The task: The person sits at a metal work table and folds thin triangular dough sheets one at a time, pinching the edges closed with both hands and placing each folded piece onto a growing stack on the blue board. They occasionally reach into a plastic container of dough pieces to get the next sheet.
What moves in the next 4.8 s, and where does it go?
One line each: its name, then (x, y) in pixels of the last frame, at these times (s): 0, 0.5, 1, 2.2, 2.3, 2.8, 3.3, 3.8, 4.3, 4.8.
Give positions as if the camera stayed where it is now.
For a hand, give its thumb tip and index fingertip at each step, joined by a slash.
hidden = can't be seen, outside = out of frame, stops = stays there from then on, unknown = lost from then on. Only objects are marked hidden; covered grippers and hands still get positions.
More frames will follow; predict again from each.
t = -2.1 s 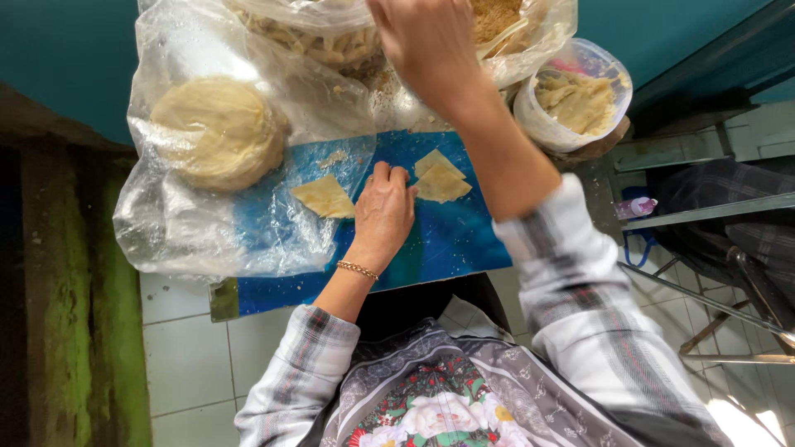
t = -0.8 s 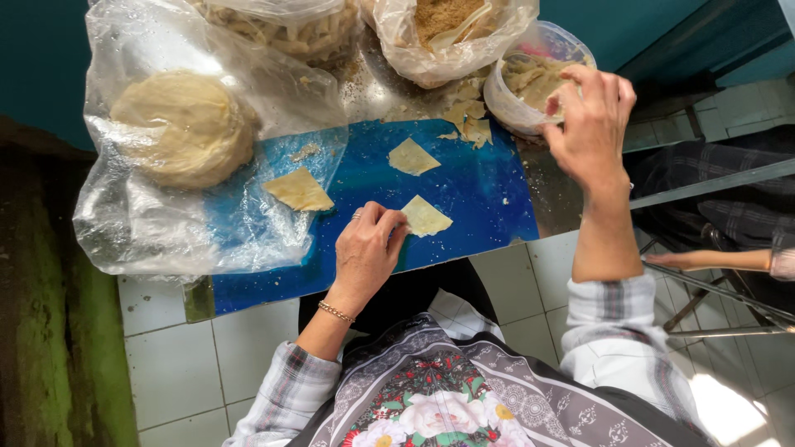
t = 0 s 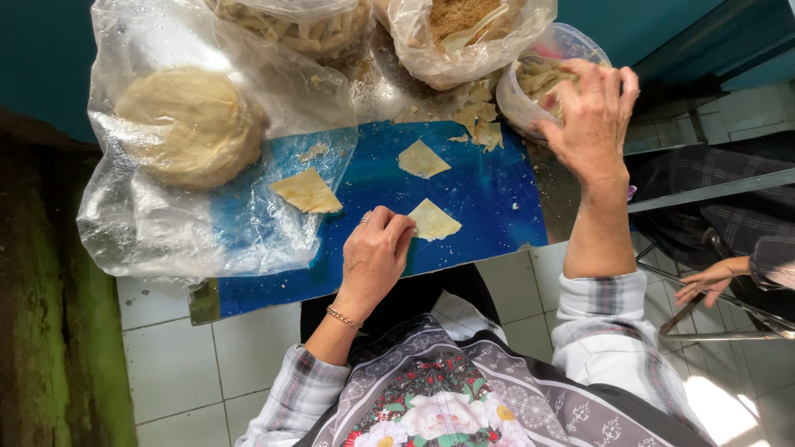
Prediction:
thin triangular dough sheet: (434, 221) (432, 222) (431, 219) (425, 218) (426, 221) (425, 224) (424, 224) (423, 221) (420, 219) (416, 218)
white plastic spoon: (472, 31) (472, 31) (472, 31) (461, 147) (448, 191) (445, 209) (455, 128) (467, 23) stops
right hand: (535, 128)/(550, 115) (460, 204)/(434, 194) (486, 160)/(459, 148) (484, 142)/(478, 140) (468, 180)/(465, 179) (460, 206)/(457, 199) (462, 3)/(462, 2) (441, 228)/(450, 220) (425, 250)/(428, 229) (420, 224)/(425, 215)

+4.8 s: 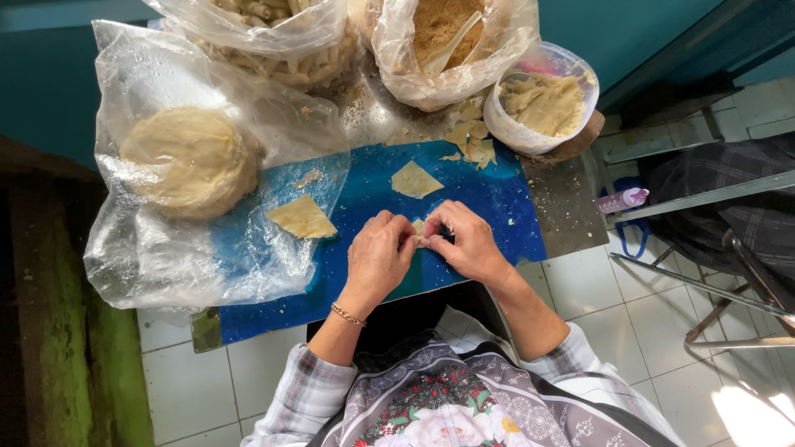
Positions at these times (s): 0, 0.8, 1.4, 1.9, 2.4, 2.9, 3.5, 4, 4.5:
thin triangular dough sheet: (415, 181) (415, 181) (415, 181) (415, 181) (415, 181) (418, 177) (418, 185) (401, 222) (404, 225)
left hand: (414, 238)/(409, 234) (416, 235)/(411, 235) (417, 235)/(416, 232) (422, 235)/(421, 217) (417, 217)/(418, 206) (396, 187)/(391, 175) (403, 187)/(394, 178) (388, 228)/(384, 227) (398, 241)/(393, 243)
right hand: (423, 239)/(428, 230) (425, 252)/(427, 241) (430, 241)/(428, 231) (433, 230)/(433, 220) (362, 16)/(383, 17) (523, 141)/(529, 125) (513, 151)/(527, 121) (424, 215)/(403, 203) (444, 189)/(415, 179)

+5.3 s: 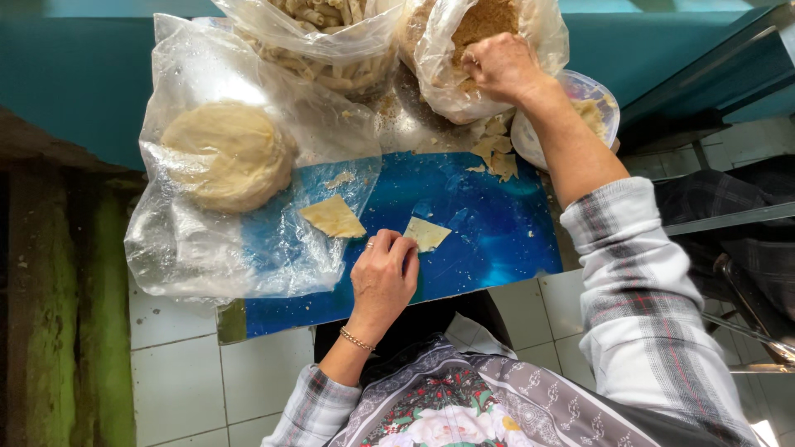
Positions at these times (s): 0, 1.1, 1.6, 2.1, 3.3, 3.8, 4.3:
thin triangular dough sheet: (425, 233) (411, 230) (416, 232) (415, 233) (418, 244) stops
white plastic spoon: hidden (428, 228) (491, 57) (474, 79) stops
left hand: (412, 250)/(411, 248) (394, 250)/(401, 237) (400, 244)/(391, 237) (402, 246)/(395, 237) (412, 255)/(411, 253) (414, 258)/(414, 254) (410, 253)/(409, 248)
right hand: (469, 64)/(467, 64) (451, 232)/(440, 219) (514, 69)/(500, 47) (435, 238)/(444, 229) (423, 258)/(429, 252) (423, 252)/(427, 247) (420, 252)/(421, 246)

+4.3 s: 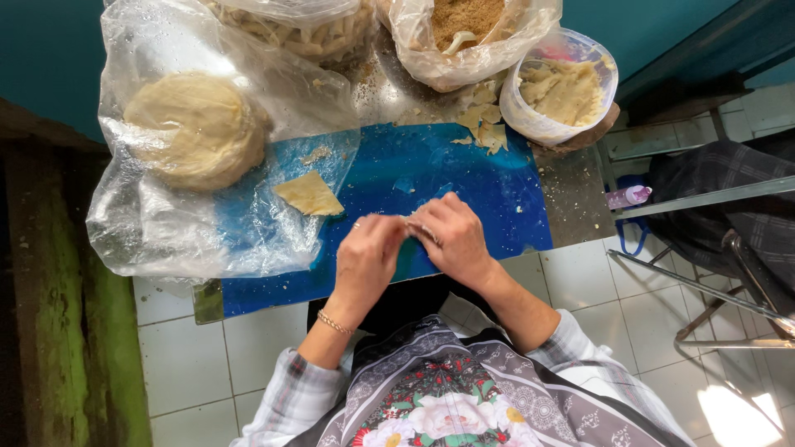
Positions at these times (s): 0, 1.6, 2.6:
small stack of triangular dough sheets: (308, 194) (327, 193) (391, 178)
left hand: (402, 230)/(400, 225) (302, 192)/(296, 177) (401, 185)/(383, 173)
right hand: (412, 229)/(412, 222) (313, 49)/(318, 45) (403, 194)/(404, 186)

